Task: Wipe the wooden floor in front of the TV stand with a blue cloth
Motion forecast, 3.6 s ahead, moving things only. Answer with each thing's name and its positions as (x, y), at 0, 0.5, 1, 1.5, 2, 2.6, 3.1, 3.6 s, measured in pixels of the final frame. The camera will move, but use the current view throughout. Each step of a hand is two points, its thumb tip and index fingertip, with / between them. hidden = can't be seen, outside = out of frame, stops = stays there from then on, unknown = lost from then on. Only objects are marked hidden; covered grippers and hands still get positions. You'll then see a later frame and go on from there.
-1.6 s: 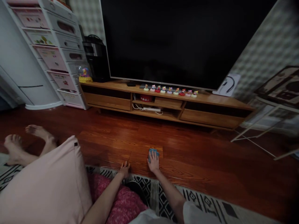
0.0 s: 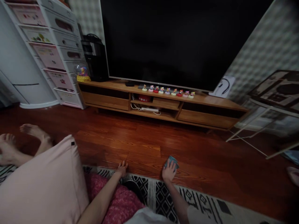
blue cloth: (171, 164) (159, 154) (154, 170) (149, 151) (145, 163) (143, 171) (142, 153) (145, 165)
right hand: (166, 167)/(169, 160) (155, 162)/(154, 153) (153, 180)/(149, 169) (145, 157)/(145, 151) (142, 171)/(140, 162) (141, 184)/(137, 173) (137, 159)/(137, 152) (142, 174)/(140, 165)

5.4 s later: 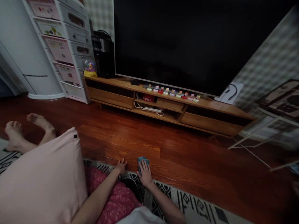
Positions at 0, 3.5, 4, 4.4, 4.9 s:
blue cloth: (143, 164) (141, 148) (152, 169) (164, 157) (164, 166)
right hand: (137, 171)/(138, 162) (136, 153)/(137, 148) (149, 176)/(147, 168) (157, 159)/(160, 155) (162, 174)/(160, 166)

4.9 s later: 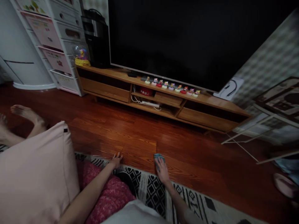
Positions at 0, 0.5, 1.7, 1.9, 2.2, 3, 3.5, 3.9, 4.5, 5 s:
blue cloth: (159, 160) (158, 145) (155, 155) (137, 152) (158, 157) (137, 158) (180, 169) (132, 157) (176, 167) (146, 155)
right hand: (157, 167)/(155, 160) (152, 148)/(155, 143) (150, 160)/(152, 152) (133, 159)/(134, 151) (156, 164)/(154, 157) (135, 166)/(133, 157) (171, 168)/(178, 164) (131, 166)/(129, 157) (168, 168)/(174, 164) (144, 162)/(143, 154)

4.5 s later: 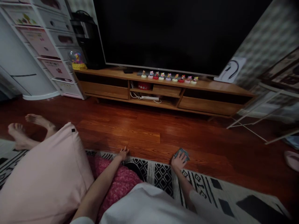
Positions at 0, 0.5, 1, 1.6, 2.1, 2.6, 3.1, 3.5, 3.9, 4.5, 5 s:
blue cloth: (182, 155) (151, 146) (169, 153) (145, 142) (144, 143) (146, 154) (154, 137) (154, 152) (162, 140) (153, 143) (141, 151)
right hand: (174, 157)/(179, 152) (150, 153)/(148, 146) (162, 156)/(165, 150) (142, 148)/(141, 142) (139, 149)/(139, 143) (144, 162)/(141, 154) (149, 141)/(150, 136) (150, 158)/(149, 151) (156, 144)/(157, 139) (149, 149)/(148, 142) (138, 159)/(136, 151)

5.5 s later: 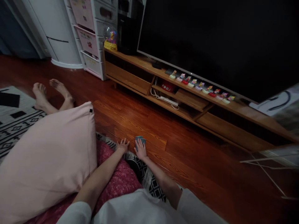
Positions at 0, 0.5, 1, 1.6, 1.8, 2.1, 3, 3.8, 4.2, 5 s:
blue cloth: (140, 141) (141, 137) (154, 143) (138, 137) (139, 136) (144, 153) (149, 154) (151, 156) (153, 141) (154, 141)
left hand: (128, 151)/(129, 142) (127, 151)/(129, 142) (128, 154)/(131, 144) (129, 155)/(132, 144) (128, 154)/(132, 144) (128, 154)/(132, 144) (129, 155)/(134, 148) stops
right hand: (135, 147)/(136, 140) (136, 143)/(136, 136) (149, 147)/(149, 141) (134, 143)/(132, 137) (135, 142)/(133, 135) (140, 161)/(139, 152) (143, 160)/(143, 152) (145, 162)/(146, 154) (148, 144)/(149, 138) (149, 145)/(149, 138)

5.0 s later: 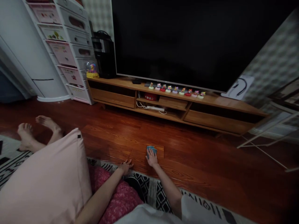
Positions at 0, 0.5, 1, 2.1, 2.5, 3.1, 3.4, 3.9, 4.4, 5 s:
blue cloth: (151, 151) (157, 157) (154, 169) (166, 154) (167, 171) (142, 162) (172, 165) (147, 161) (192, 172) (151, 162)
right hand: (147, 156)/(146, 150) (152, 163)/(151, 156) (149, 176)/(148, 168) (159, 157)/(161, 151) (162, 178)/(161, 170) (139, 170)/(138, 162) (169, 172)/(168, 165) (144, 168)/(144, 159) (183, 173)/(186, 167) (150, 171)/(147, 161)

